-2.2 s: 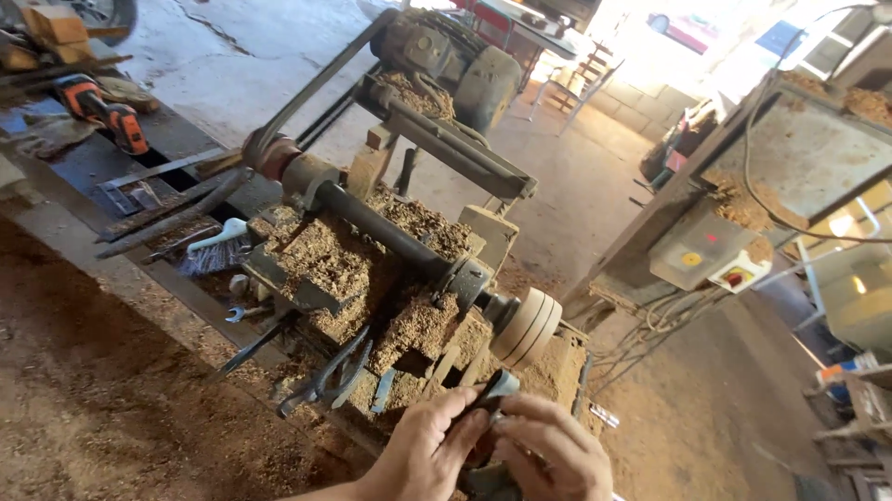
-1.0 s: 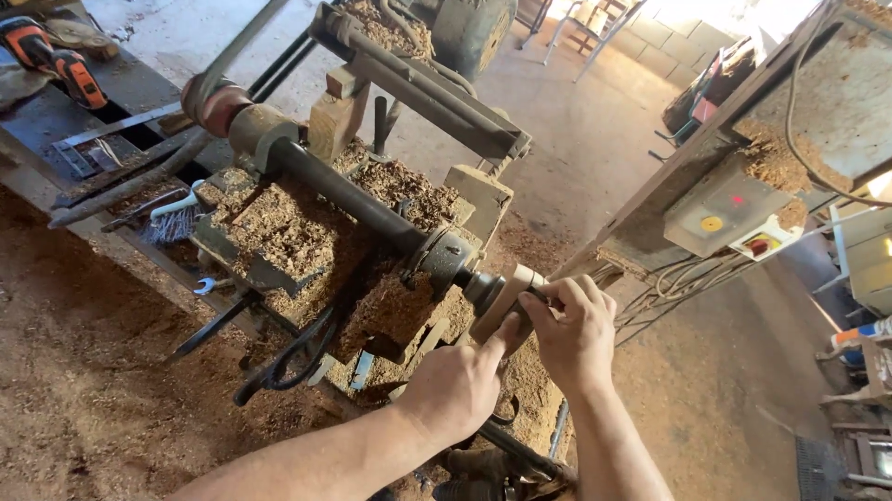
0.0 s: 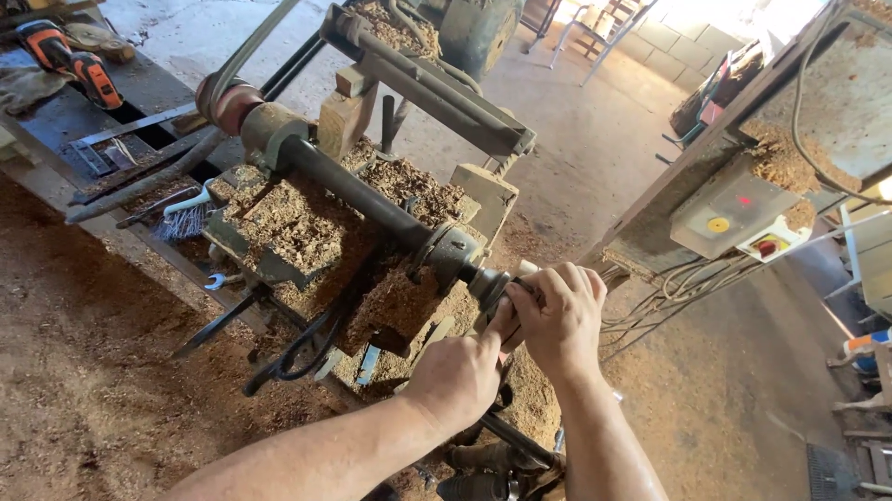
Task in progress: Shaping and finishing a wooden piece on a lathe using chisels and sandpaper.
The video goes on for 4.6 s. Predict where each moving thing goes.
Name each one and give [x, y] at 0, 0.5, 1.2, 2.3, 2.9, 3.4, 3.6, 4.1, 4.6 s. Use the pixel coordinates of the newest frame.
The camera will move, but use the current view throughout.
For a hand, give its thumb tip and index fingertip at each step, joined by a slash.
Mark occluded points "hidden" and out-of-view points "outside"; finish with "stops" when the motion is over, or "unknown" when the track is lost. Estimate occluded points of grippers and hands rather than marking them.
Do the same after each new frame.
folded dark sandpaper strip: [513, 299] [534, 319] [545, 319] [501, 297] [503, 299] [508, 302] [522, 312] [539, 340] [533, 346]
left hand: [494, 355]/[502, 304] [528, 367]/[529, 333] [521, 375]/[534, 339] [478, 361]/[483, 304] [475, 364]/[487, 302] [484, 365]/[497, 317] [492, 364]/[514, 323] [512, 382]/[548, 354] [505, 381]/[541, 383]
right hand: [510, 289]/[527, 290] [537, 308]/[551, 306] [545, 316]/[560, 312] [496, 295]/[513, 287] [501, 293]/[518, 288] [515, 296]/[529, 293] [532, 302]/[546, 302] [555, 333]/[555, 327] [548, 332]/[547, 330]

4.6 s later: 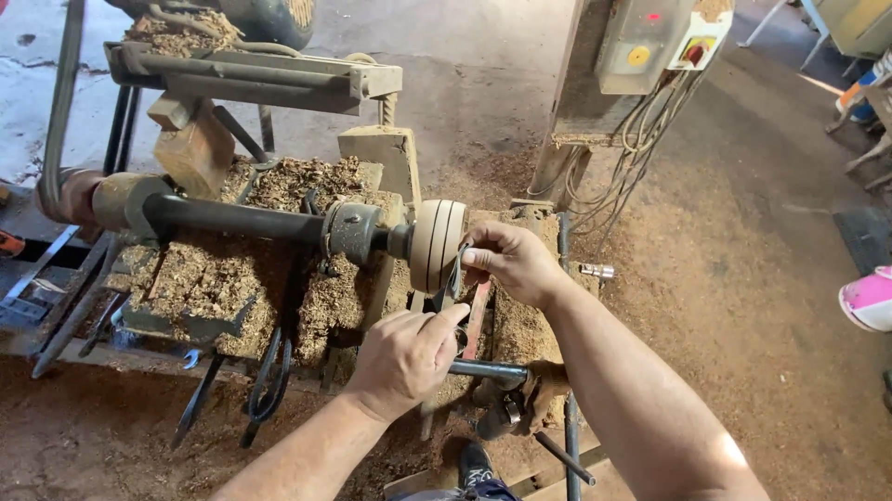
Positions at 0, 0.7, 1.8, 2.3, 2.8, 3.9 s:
folded dark sandpaper strip: [453, 277] [457, 273] [449, 265] [440, 271] [445, 269] [388, 488]
left hand: [438, 324]/[472, 308] [431, 319]/[470, 308] [443, 319]/[456, 274] [442, 321]/[449, 286] [444, 319]/[447, 289] [398, 490]/[388, 442]
right hand: [464, 256]/[464, 254] [459, 257]/[460, 255] [462, 259]/[472, 258] [462, 264]/[468, 262] [463, 260]/[466, 257] [391, 495]/[402, 477]

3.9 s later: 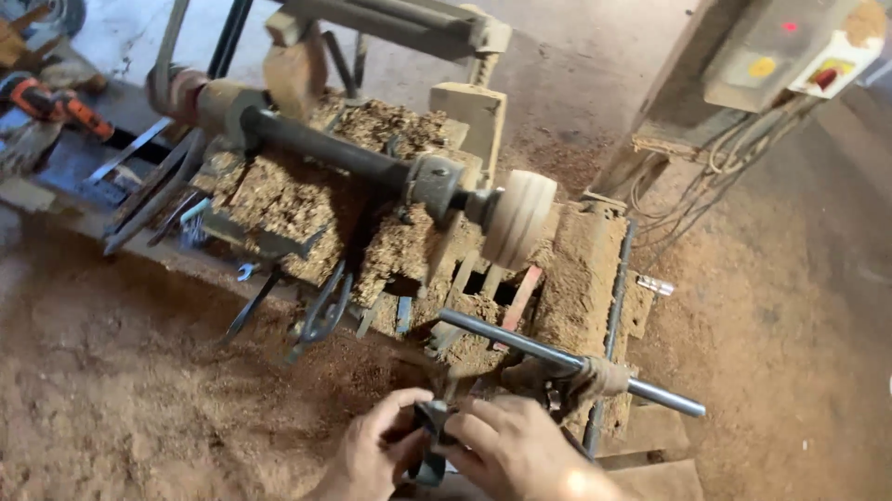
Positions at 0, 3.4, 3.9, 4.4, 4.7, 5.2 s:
folded dark sandpaper strip: [431, 437] [236, 224] hidden hidden hidden hidden
gray-brown lump of wax: hidden hidden hidden [42, 286] [194, 343] [462, 335]
left hand: [436, 442]/[432, 395] [237, 229]/[231, 226] unknown

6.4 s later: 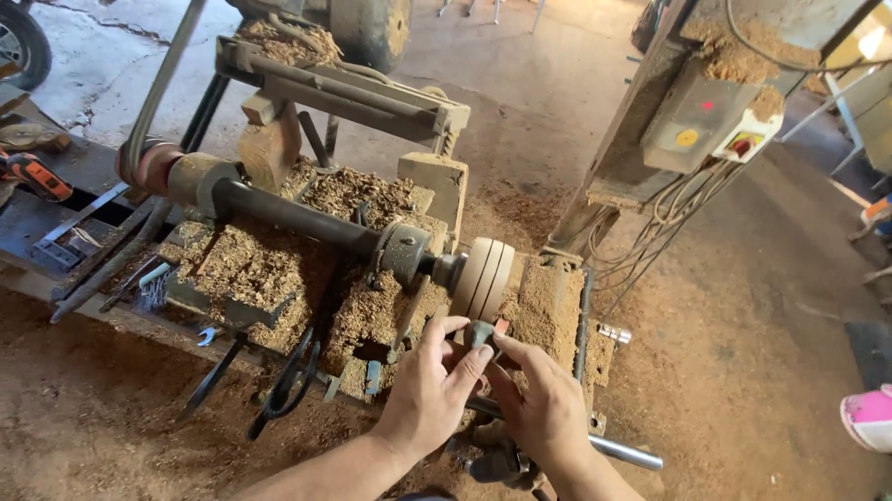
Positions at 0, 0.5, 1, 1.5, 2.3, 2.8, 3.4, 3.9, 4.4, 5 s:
gray-brown lump of wax: [479, 335] [483, 317] [495, 314] [496, 312] [488, 307] [468, 306] [459, 305] [479, 312] [501, 313] [499, 315]
left hand: [484, 350]/[469, 316] [484, 339]/[472, 300] [485, 340]/[495, 300] [488, 340]/[498, 302] [468, 337]/[474, 294] [458, 339]/[452, 289] [457, 336]/[446, 289] [478, 348]/[470, 295] [489, 345]/[495, 301] [485, 345]/[489, 303]
right hand: [487, 372]/[500, 342] [486, 374]/[496, 326] [499, 373]/[504, 318] [498, 369]/[503, 320] [481, 373]/[492, 310] [457, 389]/[472, 307] [451, 392]/[468, 307] [466, 388]/[483, 321] [487, 369]/[497, 328] [500, 356]/[501, 318]

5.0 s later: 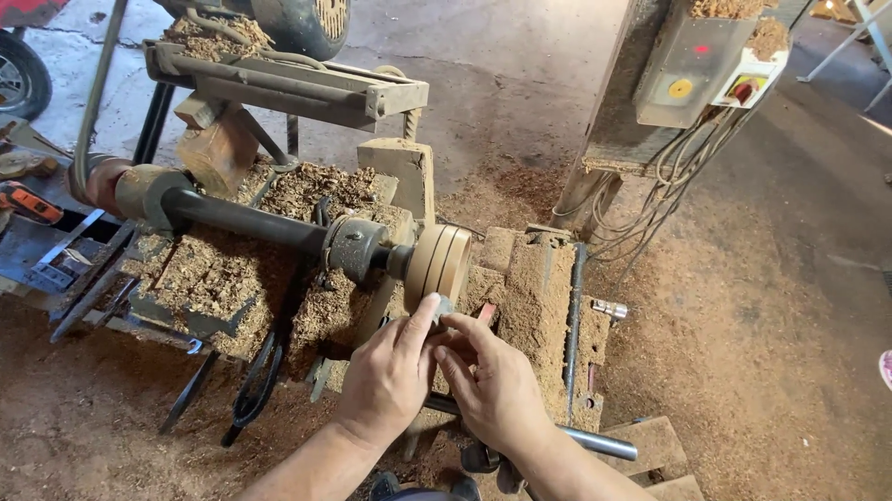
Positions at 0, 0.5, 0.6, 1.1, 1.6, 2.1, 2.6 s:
gray-brown lump of wax: [440, 309] [425, 313] [423, 312] [429, 315] [437, 314] [451, 314] [464, 311]
left hand: [433, 340]/[430, 297] [421, 342]/[409, 294] [421, 341]/[411, 295] [421, 345]/[420, 302] [423, 346]/[432, 309] [430, 349]/[448, 319] [451, 355]/[455, 321]
right hand: [438, 354]/[441, 313] [431, 362]/[428, 317] [430, 361]/[428, 315] [440, 361]/[440, 314] [446, 346]/[450, 316] [458, 327]/[450, 303] [475, 317]/[457, 300]

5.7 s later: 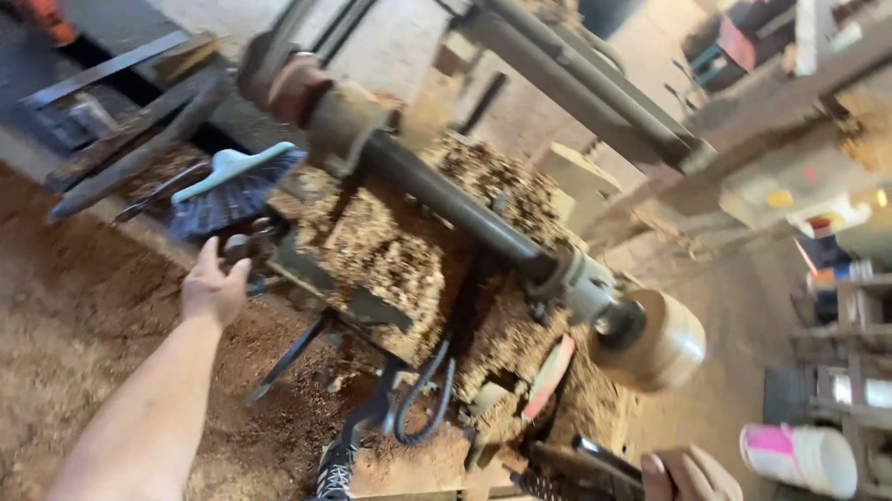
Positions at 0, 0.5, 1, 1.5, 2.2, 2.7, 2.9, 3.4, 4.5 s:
brown polishing rag: hidden hidden outside outside outside outside [780, 453] [713, 370] [704, 366]
left hand: [243, 260]/[213, 238] [225, 334]/[203, 314] outside outside outside outside [704, 500]/[801, 491] [702, 437]/[729, 391] [673, 430]/[707, 392]
right hand: [656, 449]/[649, 473] [766, 494]/[720, 493] outside outside outside outside [792, 350]/[800, 372] [718, 279]/[722, 292] [703, 285]/[711, 298]

